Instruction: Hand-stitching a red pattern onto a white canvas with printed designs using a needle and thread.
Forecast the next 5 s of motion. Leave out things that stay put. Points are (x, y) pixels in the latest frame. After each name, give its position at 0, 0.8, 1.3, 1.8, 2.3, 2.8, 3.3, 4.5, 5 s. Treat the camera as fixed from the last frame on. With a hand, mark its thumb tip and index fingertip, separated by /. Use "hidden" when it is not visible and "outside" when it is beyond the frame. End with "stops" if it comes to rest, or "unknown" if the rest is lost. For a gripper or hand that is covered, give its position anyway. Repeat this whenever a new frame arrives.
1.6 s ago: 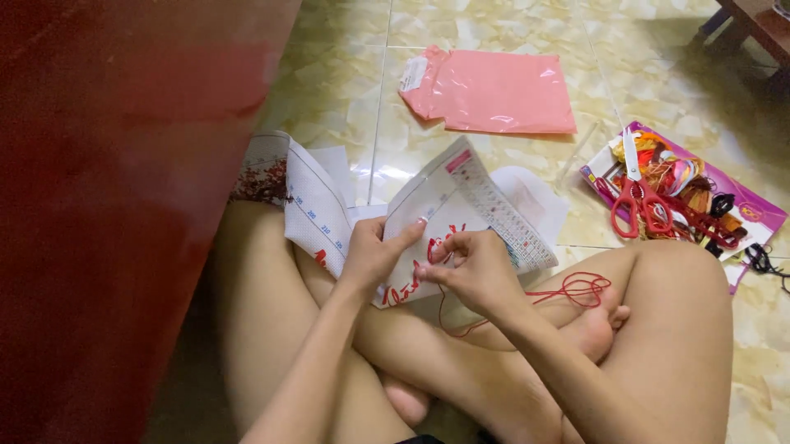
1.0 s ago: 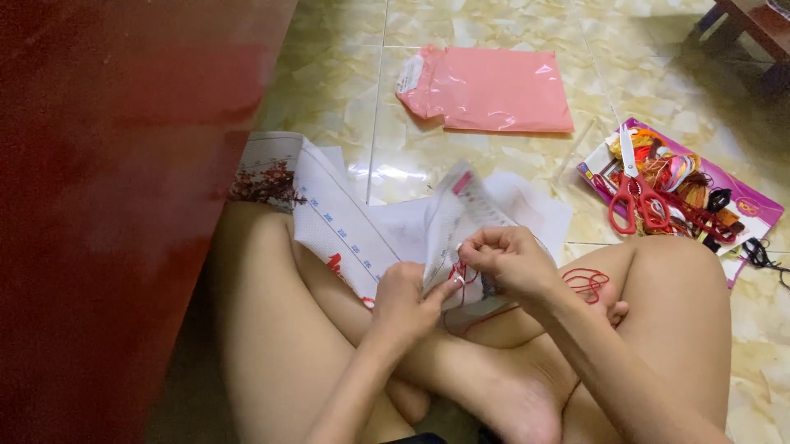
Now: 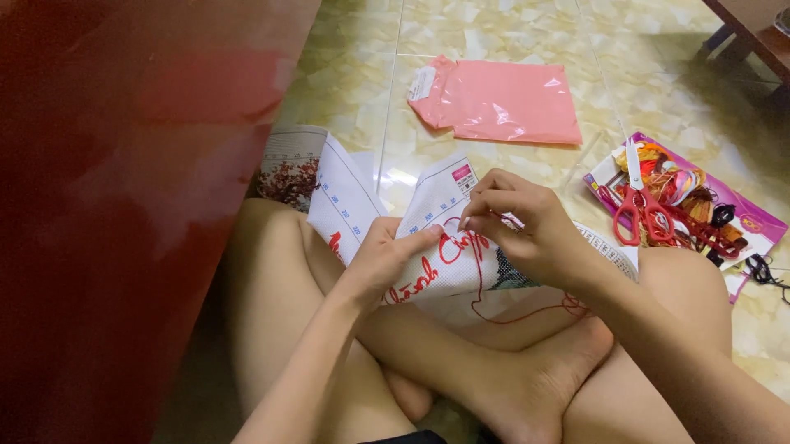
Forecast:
white printed cross-stitch canvas: (426, 228) (426, 229) (427, 228) (427, 228) (427, 230) (427, 229) (427, 228) (429, 244) (430, 246)
needle with red thread: (464, 224) (461, 240) (461, 239) (456, 242) (457, 242) (454, 243) (453, 243) (465, 247) (464, 249)
left hand: (437, 227)/(434, 246) (439, 234)/(437, 252) (440, 231)/(438, 250) (441, 234)/(440, 253) (443, 234)/(440, 249) (443, 233)/(441, 249) (442, 234)/(441, 251) (453, 265)/(445, 263) (453, 263)/(450, 262)
right hand: (468, 216)/(464, 229) (468, 220)/(462, 234) (466, 220)/(464, 234) (463, 222)/(461, 236) (465, 220)/(464, 240) (469, 216)/(465, 245) (465, 223)/(461, 244) (468, 246)/(464, 250) (464, 248)/(460, 250)

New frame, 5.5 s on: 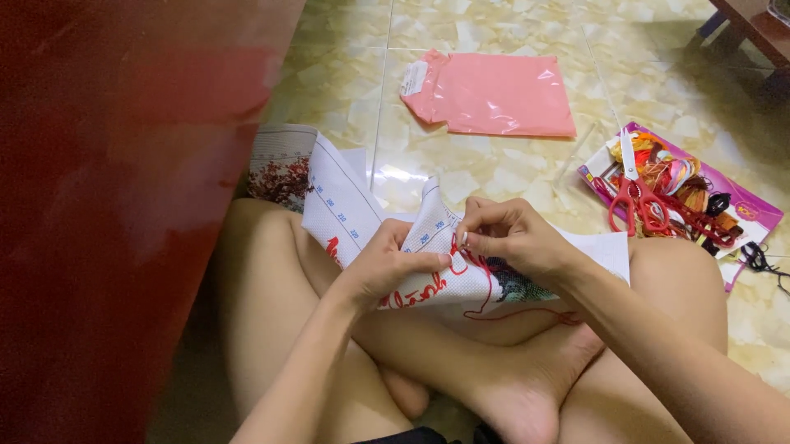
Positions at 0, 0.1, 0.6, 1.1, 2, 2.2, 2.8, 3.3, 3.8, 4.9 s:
white printed cross-stitch canvas: (426, 243) (426, 243) (426, 239) (426, 237) (428, 237) (427, 238) (428, 240) (428, 243) (428, 243) (436, 226)
left hand: (448, 259)/(445, 256) (448, 259)/(445, 257) (450, 256)/(445, 254) (449, 254)/(442, 252) (448, 252)/(442, 250) (451, 251)/(444, 250) (453, 258)/(448, 260) (453, 258)/(450, 258) (452, 258)/(448, 258) (467, 239)/(453, 243)
right hand: (457, 244)/(453, 247) (458, 244)/(454, 246) (471, 230)/(465, 229) (475, 226)/(463, 231) (471, 223)/(463, 236) (469, 223)/(463, 237) (467, 241)/(459, 242) (464, 247)/(455, 244) (460, 249)/(452, 246) (450, 228)/(454, 234)

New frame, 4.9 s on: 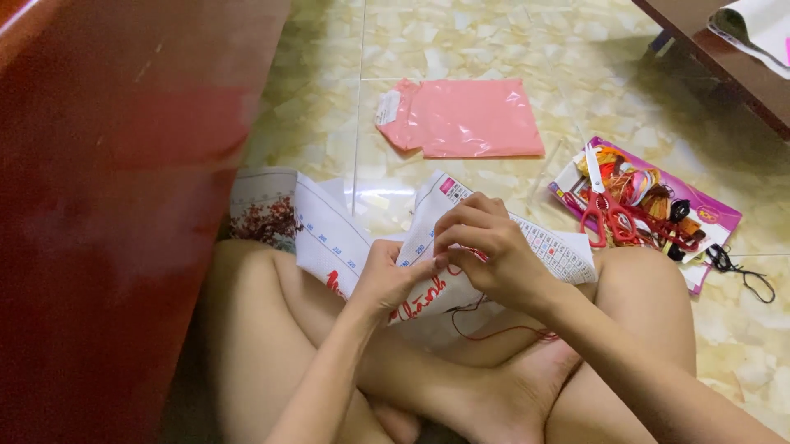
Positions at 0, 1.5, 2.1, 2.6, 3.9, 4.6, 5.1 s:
white printed cross-stitch canvas: (420, 247) (426, 201) (425, 238) (424, 228) (438, 225) (439, 238) (438, 245)
needle with red thread: (443, 259) (426, 229) (457, 219) (561, 223) (443, 254) (479, 226) (458, 232)
left hand: (450, 258)/(437, 263) (423, 214)/(415, 229) (425, 219)/(419, 236) (403, 214)/(404, 232) (425, 218)/(425, 228) (432, 219)/(428, 236) (437, 223)/(433, 241)
right hand: (431, 250)/(435, 256) (421, 247)/(434, 242) (450, 237)/(453, 207) (561, 234)/(562, 210) (443, 260)/(444, 268) (485, 229)/(480, 231) (462, 223)/(463, 230)

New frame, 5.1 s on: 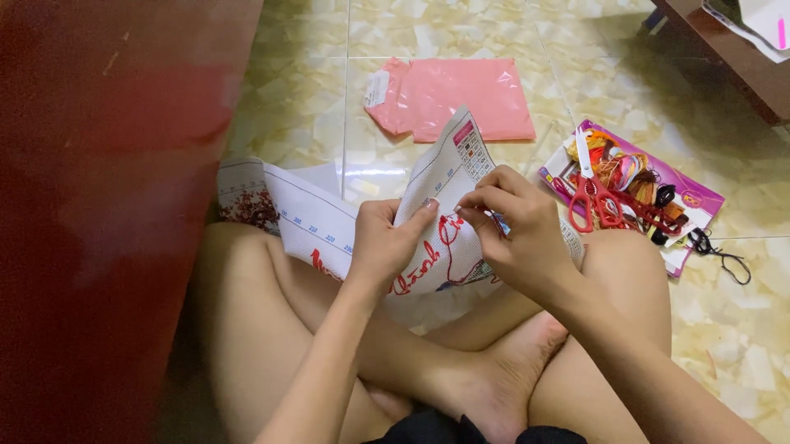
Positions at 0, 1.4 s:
left hand: (434, 206)/(430, 224) (445, 237)/(443, 229)

